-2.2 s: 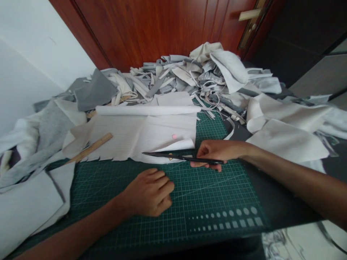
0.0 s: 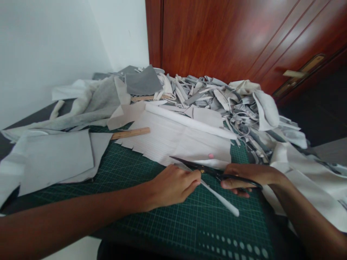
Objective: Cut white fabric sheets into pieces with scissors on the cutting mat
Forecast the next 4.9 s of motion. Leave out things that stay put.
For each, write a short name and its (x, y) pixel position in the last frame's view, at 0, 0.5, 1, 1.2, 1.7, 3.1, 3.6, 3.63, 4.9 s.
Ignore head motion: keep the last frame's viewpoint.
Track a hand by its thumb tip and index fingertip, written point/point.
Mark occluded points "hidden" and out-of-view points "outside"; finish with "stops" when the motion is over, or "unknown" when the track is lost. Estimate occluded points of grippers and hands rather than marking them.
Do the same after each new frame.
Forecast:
left hand: (198, 182)/(196, 183) (196, 182)/(194, 186) (197, 185)/(194, 188) (188, 167)/(188, 169) (177, 157)/(171, 160) (178, 157)/(171, 160) (178, 158)/(171, 161) (178, 158)/(171, 161) (173, 158)/(167, 161)
right hand: (222, 190)/(238, 196) (221, 184)/(237, 189) (222, 187)/(237, 191) (222, 187)/(238, 191) (222, 186)/(241, 191) (224, 178)/(238, 183) stops

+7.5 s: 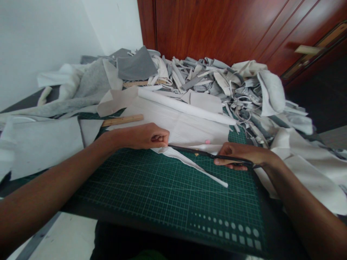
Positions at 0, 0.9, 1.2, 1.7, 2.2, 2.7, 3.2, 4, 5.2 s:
black tailor's scissors: (208, 155) (208, 155) (208, 155) (208, 155) (207, 156) (206, 158) (202, 169) (205, 154) (204, 156)
left hand: (166, 146)/(160, 149) (166, 146)/(160, 149) (166, 146)/(160, 149) (166, 146)/(161, 149) (168, 143)/(165, 147) (166, 148)/(162, 149) (167, 147)/(164, 150) (169, 150)/(170, 148) (170, 151)/(165, 149)
right hand: (216, 166)/(233, 169) (216, 166)/(233, 170) (216, 167)/(233, 169) (215, 168)/(233, 169) (215, 168)/(231, 172) (224, 153)/(225, 170) (220, 193)/(220, 181) (219, 160)/(219, 165) (218, 166)/(214, 167)

